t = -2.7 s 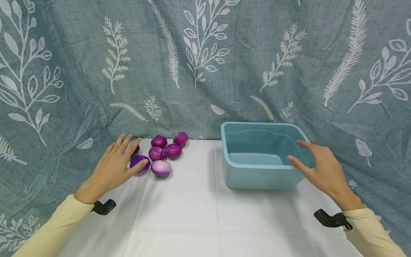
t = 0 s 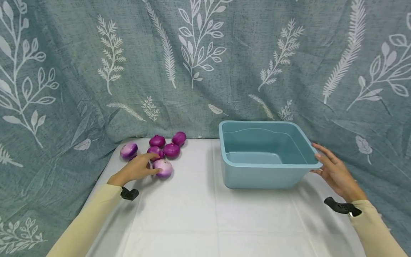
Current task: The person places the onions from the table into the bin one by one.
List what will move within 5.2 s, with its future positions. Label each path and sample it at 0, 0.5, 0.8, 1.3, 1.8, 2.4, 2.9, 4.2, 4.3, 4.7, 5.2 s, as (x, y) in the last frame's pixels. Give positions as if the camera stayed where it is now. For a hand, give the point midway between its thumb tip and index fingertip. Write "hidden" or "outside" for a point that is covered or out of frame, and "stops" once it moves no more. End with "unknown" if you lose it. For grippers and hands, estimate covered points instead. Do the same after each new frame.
large white-and-purple onion: (162, 168) (164, 168) (164, 168) (164, 168) (165, 163) (175, 154) (185, 148) (230, 142) (231, 145) (236, 157) hidden
left hand: (167, 164) (171, 166) (172, 166) (171, 165) (172, 161) (182, 153) (191, 147) (233, 141) (234, 143) (236, 146) (221, 146)

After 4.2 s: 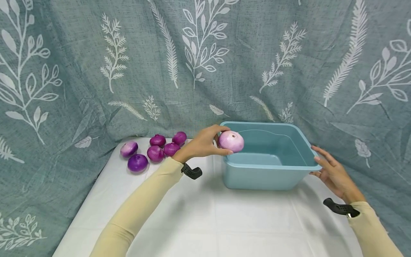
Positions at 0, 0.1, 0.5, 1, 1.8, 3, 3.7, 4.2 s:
large white-and-purple onion: (231, 142) (232, 145) (237, 157) hidden hidden hidden hidden hidden
left hand: (234, 142) (235, 143) (237, 147) (222, 146) (182, 149) (142, 159) (146, 159) (147, 161)

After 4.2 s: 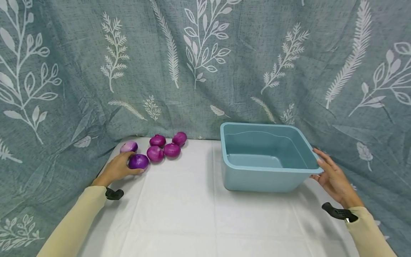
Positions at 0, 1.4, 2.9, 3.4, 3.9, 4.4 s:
dark purple onion: (139, 163) (146, 158) (192, 146) (211, 140) (229, 142) (237, 154)
left hand: (147, 161) (154, 156) (199, 145) (216, 140) (234, 141) (238, 144)

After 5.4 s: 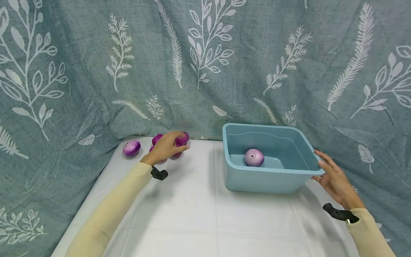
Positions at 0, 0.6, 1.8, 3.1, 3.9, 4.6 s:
magenta onion: (157, 153) (157, 153) (157, 152) (159, 150) (178, 145) (202, 141)
left hand: (194, 142) (171, 145) (165, 150) (169, 149) (187, 144) (209, 140)

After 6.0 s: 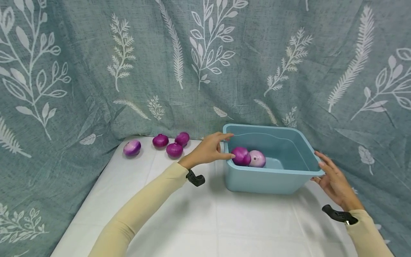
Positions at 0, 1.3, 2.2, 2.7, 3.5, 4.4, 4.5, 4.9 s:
small white-and-purple onion: (132, 148) (132, 148) (132, 148) (134, 148) (135, 149) (149, 143) (151, 143) (161, 141)
left hand: (238, 144) (176, 142) (144, 139) (142, 143) (143, 147) (158, 142) (160, 142) (170, 141)

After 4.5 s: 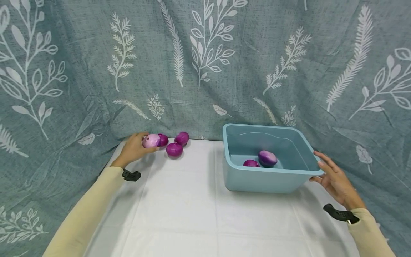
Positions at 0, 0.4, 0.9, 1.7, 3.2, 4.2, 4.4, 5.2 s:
small white-and-purple onion: (151, 141) (162, 140) (181, 139) (207, 137) (237, 157) stops
left hand: (160, 140) (171, 139) (189, 139) (214, 137) (240, 145) (192, 141) (189, 143) (182, 146)

